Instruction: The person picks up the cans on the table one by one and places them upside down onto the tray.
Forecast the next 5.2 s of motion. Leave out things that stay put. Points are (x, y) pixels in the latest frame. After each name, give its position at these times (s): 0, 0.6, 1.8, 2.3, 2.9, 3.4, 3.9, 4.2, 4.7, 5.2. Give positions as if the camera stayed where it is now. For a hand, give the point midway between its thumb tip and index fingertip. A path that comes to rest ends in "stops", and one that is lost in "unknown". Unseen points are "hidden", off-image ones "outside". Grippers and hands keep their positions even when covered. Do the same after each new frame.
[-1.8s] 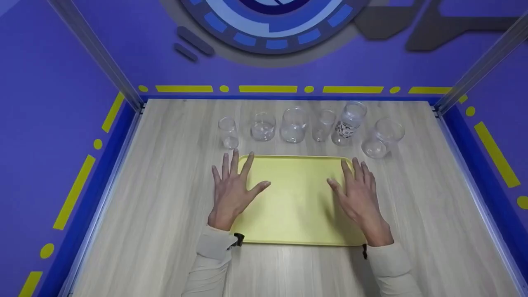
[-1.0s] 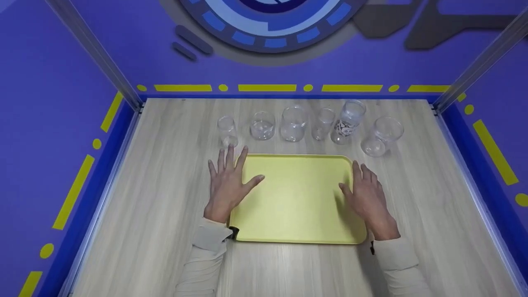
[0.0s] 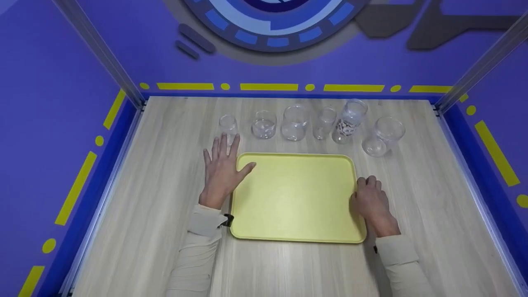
left hand: (249, 152) (244, 146) (238, 130) (236, 126) stops

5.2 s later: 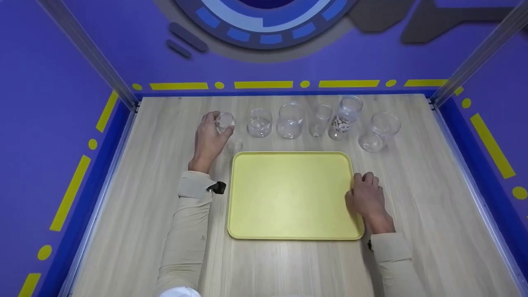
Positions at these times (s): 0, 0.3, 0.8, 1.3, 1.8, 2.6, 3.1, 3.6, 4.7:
slim clear plastic can: (229, 131) (233, 131) (241, 129) (248, 133) (252, 140) (248, 142) (250, 143) (251, 145) (259, 147)
yellow tray: (294, 194) (294, 194) (294, 194) (294, 194) (294, 194) (295, 195) (296, 204) stops
left hand: (230, 123) (231, 123) (235, 125) (237, 133) (238, 141) (233, 144) (233, 145) (235, 147) (241, 149)
right hand: (357, 187) (356, 188) (356, 187) (357, 187) (357, 188) (358, 189) (357, 192) (360, 198) (361, 199)

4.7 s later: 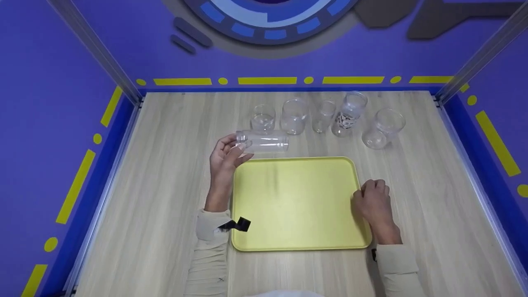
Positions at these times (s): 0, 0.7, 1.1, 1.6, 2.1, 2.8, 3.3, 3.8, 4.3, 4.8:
slim clear plastic can: (262, 142) (271, 145) (275, 147) (282, 150) (289, 153) (295, 156) (297, 159) (299, 159) (299, 159) (303, 160)
left hand: (244, 144) (252, 148) (257, 150) (264, 153) (268, 155) (275, 158) (276, 159) (277, 159) (269, 156) (259, 163)
right hand: (364, 195) (360, 182) (347, 169) (332, 164) (320, 159) (320, 159) (322, 160) (323, 162) (325, 163) (328, 164)

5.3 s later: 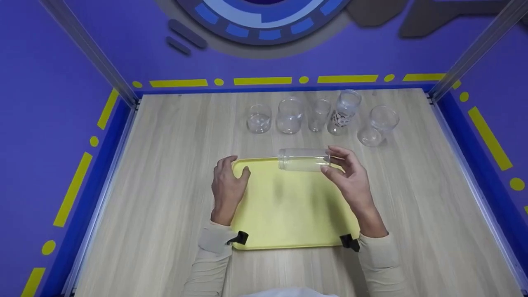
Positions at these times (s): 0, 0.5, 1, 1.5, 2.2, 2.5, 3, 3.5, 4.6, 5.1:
slim clear plastic can: (304, 159) (310, 162) (314, 162) (320, 163) (334, 166) (337, 167) stops
left hand: (246, 165) (239, 172) (234, 180) (235, 177) stops
right hand: (329, 161) (333, 162) (336, 162) (337, 163) (344, 164) (346, 163) (347, 161) (344, 160) stops

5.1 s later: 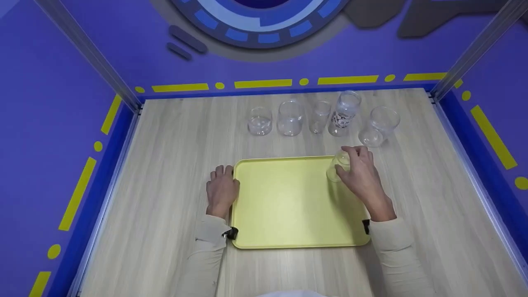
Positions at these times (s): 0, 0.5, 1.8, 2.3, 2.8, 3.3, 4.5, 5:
right hand: (343, 160) (345, 154) (373, 137) (381, 132) (384, 127) (387, 126) (382, 119) (380, 118)

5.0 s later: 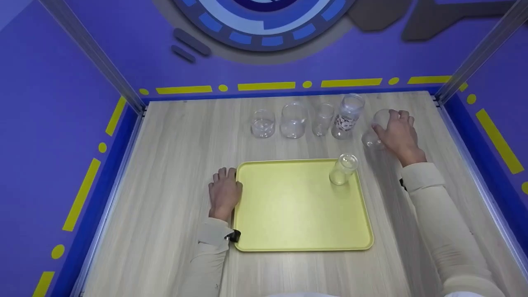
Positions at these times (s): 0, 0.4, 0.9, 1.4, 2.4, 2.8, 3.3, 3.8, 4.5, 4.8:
wide clear plastic can: (383, 130) (383, 130) (385, 132) (385, 134) (380, 140) (380, 143) (381, 140) (379, 138) (370, 138) (368, 136)
right hand: (384, 121) (384, 122) (386, 123) (389, 125) (388, 130) (389, 132) (397, 131) (400, 130) (397, 133) (390, 132)

